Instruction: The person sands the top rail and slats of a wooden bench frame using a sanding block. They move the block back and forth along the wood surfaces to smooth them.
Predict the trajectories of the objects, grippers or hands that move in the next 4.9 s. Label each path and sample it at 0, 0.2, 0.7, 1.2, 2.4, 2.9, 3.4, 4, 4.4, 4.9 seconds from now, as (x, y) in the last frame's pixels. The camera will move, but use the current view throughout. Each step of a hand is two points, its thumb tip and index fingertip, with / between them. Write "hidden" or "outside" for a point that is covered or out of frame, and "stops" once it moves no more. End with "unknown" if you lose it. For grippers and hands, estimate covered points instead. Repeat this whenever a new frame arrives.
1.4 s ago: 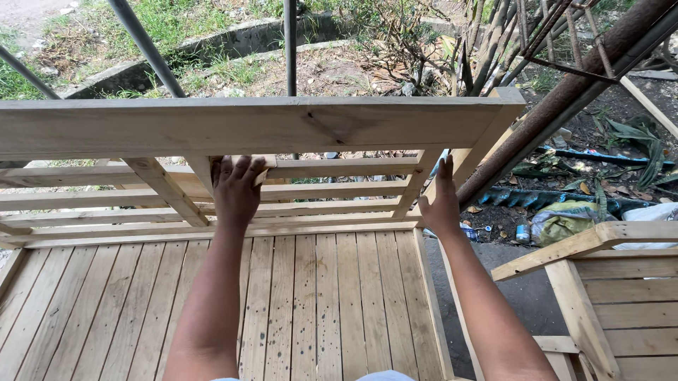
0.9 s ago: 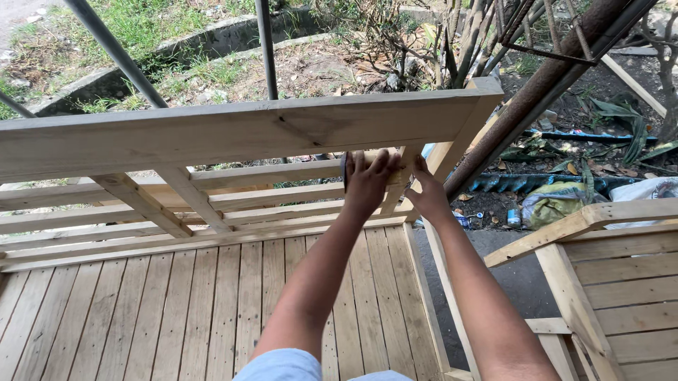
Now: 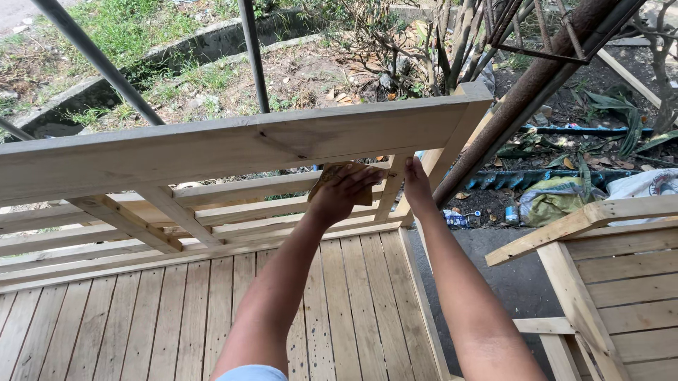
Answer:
black and tan sandpaper sheet: (342, 183) (285, 198) (327, 187) (336, 183) (345, 180) (294, 187) (353, 197) (312, 205) (275, 189) (236, 197)
left hand: (362, 187)/(389, 168) (314, 192)/(338, 178) (342, 199)/(368, 186) (356, 186)/(380, 169) (364, 187)/(394, 172) (323, 187)/(346, 173) (345, 181)/(349, 166) (281, 204)/(297, 192) (240, 187)/(258, 161) (197, 192)/(214, 164)
right hand: (405, 149)/(397, 148) (405, 152)/(395, 153) (405, 149)/(394, 155) (403, 152)/(392, 157) (401, 151)/(395, 155) (403, 149)/(392, 151) (404, 143)/(391, 146) (401, 146)/(395, 149) (357, 166)/(348, 152) (339, 183)/(325, 156)

